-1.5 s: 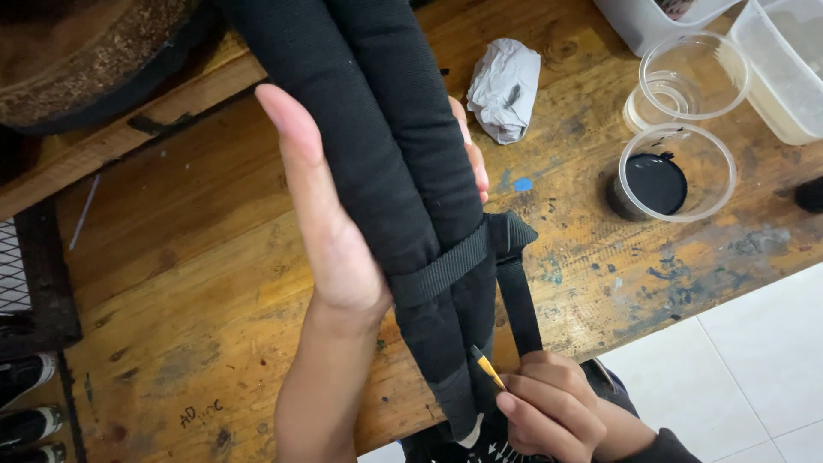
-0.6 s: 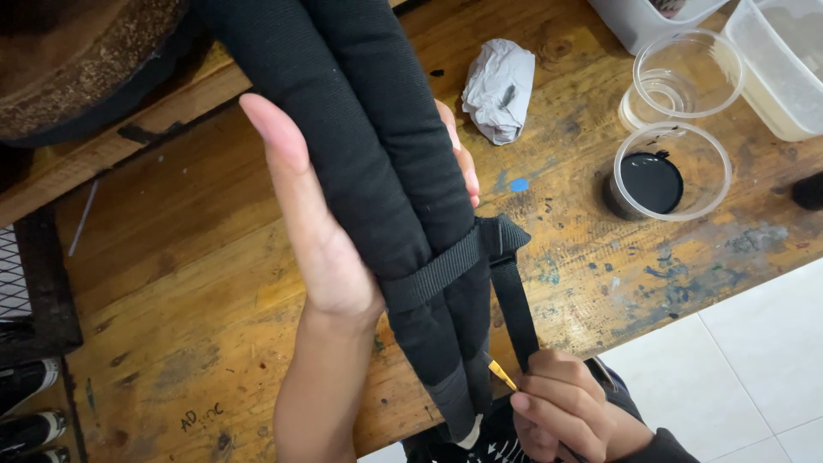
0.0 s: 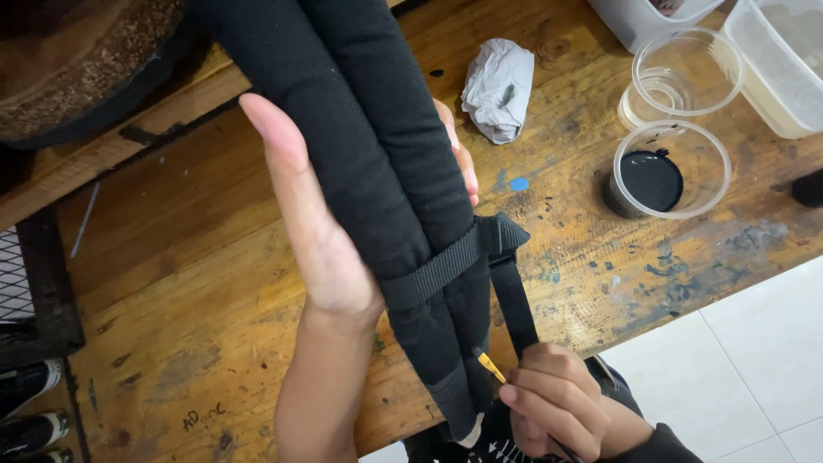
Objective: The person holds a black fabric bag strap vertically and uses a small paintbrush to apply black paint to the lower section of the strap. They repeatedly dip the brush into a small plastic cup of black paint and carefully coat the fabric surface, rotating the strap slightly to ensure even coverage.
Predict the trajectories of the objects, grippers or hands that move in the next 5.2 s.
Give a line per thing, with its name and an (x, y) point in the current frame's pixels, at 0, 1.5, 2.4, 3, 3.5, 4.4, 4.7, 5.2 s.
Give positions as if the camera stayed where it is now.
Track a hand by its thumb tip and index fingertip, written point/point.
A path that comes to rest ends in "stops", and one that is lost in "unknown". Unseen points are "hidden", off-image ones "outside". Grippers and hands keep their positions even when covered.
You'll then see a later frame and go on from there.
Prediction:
black padded bag strap: (382, 174) (385, 156) (394, 110) (382, 147) (393, 158) (397, 165) stops
small paintbrush: (519, 397) (547, 400) (739, 189) (661, 334) (532, 403) (529, 395) (531, 401) (528, 404)
left hand: (246, 117)/(437, 130) (254, 114)/(443, 119) (279, 101)/(454, 111) (254, 112)/(450, 135) (249, 109)/(444, 131) (247, 110)/(438, 121) stops
right hand: (535, 416)/(505, 391) (575, 416)/(539, 394) (706, 168)/(693, 182) (678, 339)/(658, 366) (538, 418)/(518, 399) (537, 407)/(515, 387) (540, 417)/(517, 395) (533, 412)/(514, 397)

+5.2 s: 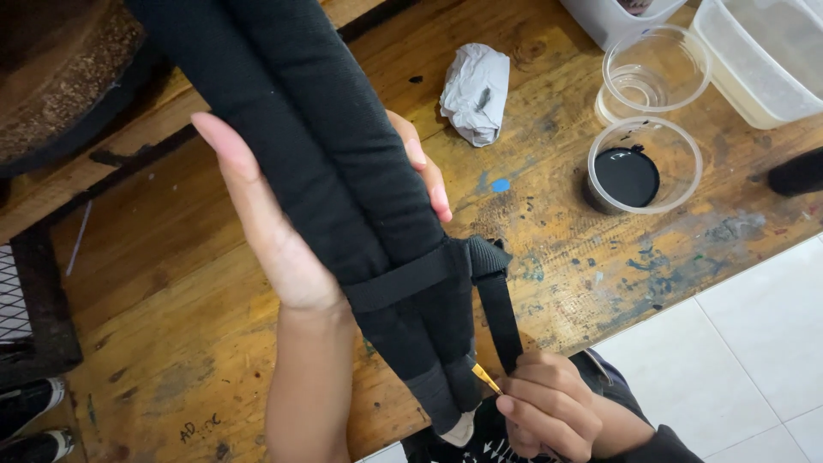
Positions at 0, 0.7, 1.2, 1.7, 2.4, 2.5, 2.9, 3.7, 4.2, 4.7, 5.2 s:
black padded bag strap: (350, 180) (350, 181) (349, 183) (350, 182) (336, 175) (331, 183) (329, 203) (375, 184) (375, 167) (368, 172) (358, 173)
small paintbrush: (513, 404) (508, 397) (511, 396) (508, 403) (595, 397) (622, 391) (698, 356) (551, 384) (557, 388) (713, 355) (725, 319)
left hand: (200, 133)/(390, 142) (200, 134)/(391, 137) (199, 136)/(389, 142) (198, 136)/(386, 142) (257, 156)/(378, 109) (274, 150)/(340, 30) (247, 155)/(375, 150) (277, 257)/(372, 158) (474, 386)/(460, 351) (449, 376)/(448, 346) (453, 381)/(449, 349)
right hand: (518, 411)/(500, 397) (516, 408)/(493, 389) (523, 411)/(498, 389) (520, 423)/(495, 393) (589, 398)/(560, 382) (603, 384)/(579, 368) (678, 342)/(662, 326) (489, 397)/(528, 384) (502, 398)/(532, 387) (719, 374)/(690, 309) (706, 297)/(707, 286)

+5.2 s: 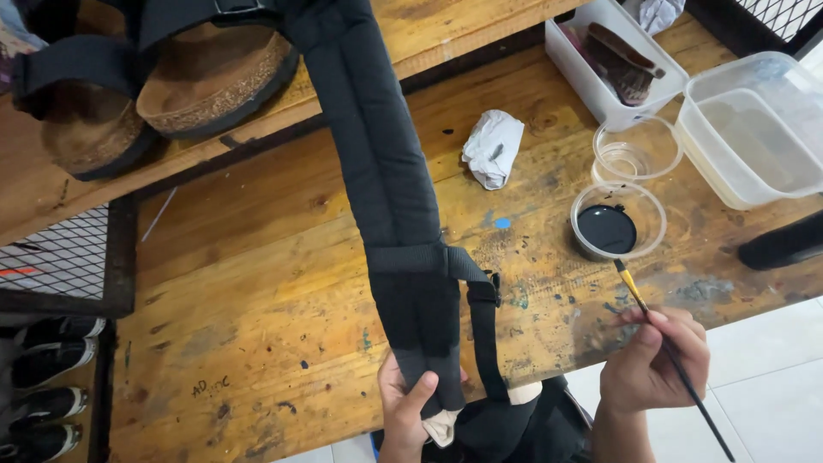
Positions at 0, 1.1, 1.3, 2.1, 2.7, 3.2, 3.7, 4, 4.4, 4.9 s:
black padded bag strap: (388, 186) (376, 194) (378, 195) (382, 193) (423, 192) (436, 192) stops
small paintbrush: (669, 347) (669, 233) (665, 231) (666, 230) (521, 405) (500, 409) (495, 409) (499, 404) (501, 409) (499, 412)
left hand: (433, 369)/(436, 347) (436, 375)/(434, 353) (437, 377)/(433, 353) (442, 382)/(429, 353) (446, 377)/(432, 343) stops
right hand: (653, 325)/(658, 319) (639, 207)/(636, 221) (633, 208)/(632, 217) (636, 207)/(635, 217) (502, 394)/(512, 393) (483, 404)/(484, 395) (483, 408)/(482, 397) (485, 406)/(485, 393) (486, 406)/(487, 393) (482, 398)/(485, 397)

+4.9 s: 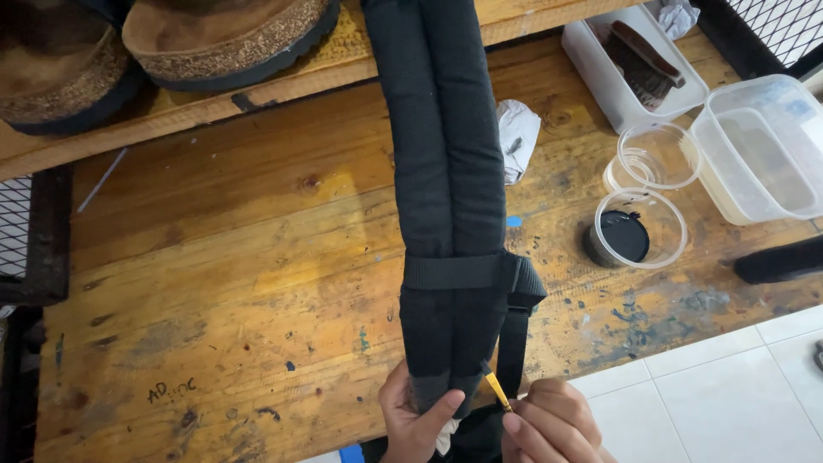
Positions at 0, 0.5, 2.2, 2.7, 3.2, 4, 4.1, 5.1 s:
black padded bag strap: (450, 186) (450, 186) hidden hidden (373, 180) (379, 190) stops
small paintbrush: (522, 427) (524, 427) (705, 251) (696, 245) (733, 286) (497, 450) (497, 448) (496, 437)
right hand: (502, 411)/(507, 411) (505, 412)/(509, 410) (679, 228)/(670, 235) (671, 226)/(661, 239) (708, 250)/(688, 251) (489, 449)/(488, 438) (489, 445)/(487, 435) (492, 442)/(483, 423)

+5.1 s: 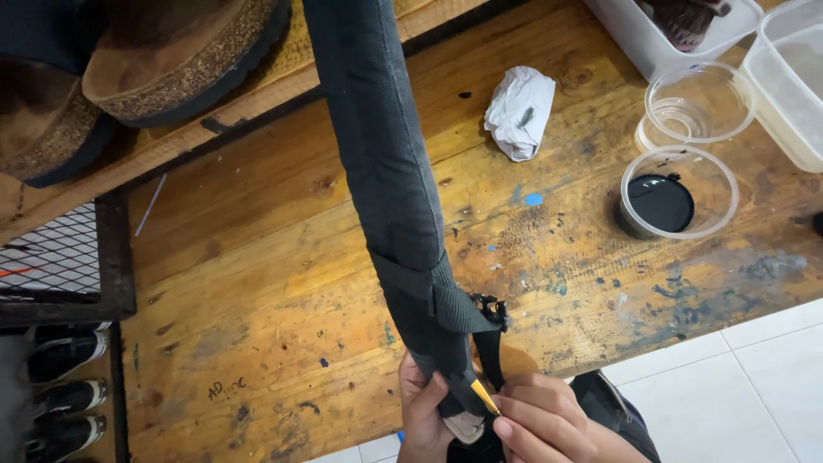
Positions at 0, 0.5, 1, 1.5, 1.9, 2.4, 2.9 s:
small paintbrush: (512, 430) (517, 428) (513, 424) (512, 417) (519, 419) (511, 409) (513, 417)
right hand: (508, 434)/(498, 416) (513, 436)/(508, 412) (521, 436)/(505, 412) (518, 445)/(505, 403) (525, 438)/(510, 407) (516, 432)/(499, 396) (530, 440)/(499, 406)

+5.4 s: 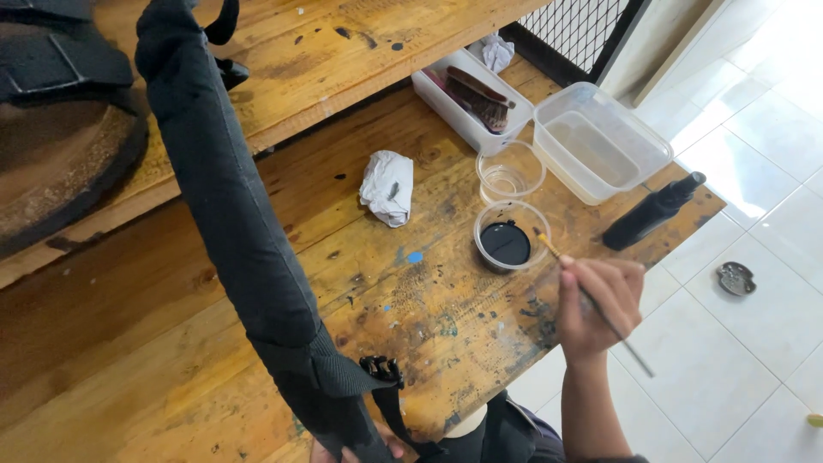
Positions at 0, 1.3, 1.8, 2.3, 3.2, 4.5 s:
black padded bag strap: (257, 264) (313, 275) stops
small paintbrush: (592, 300) outside stops
left hand: (320, 437)/(334, 415) (371, 450)/(367, 415) stops
right hand: (557, 266)/(560, 263) outside outside outside outside outside

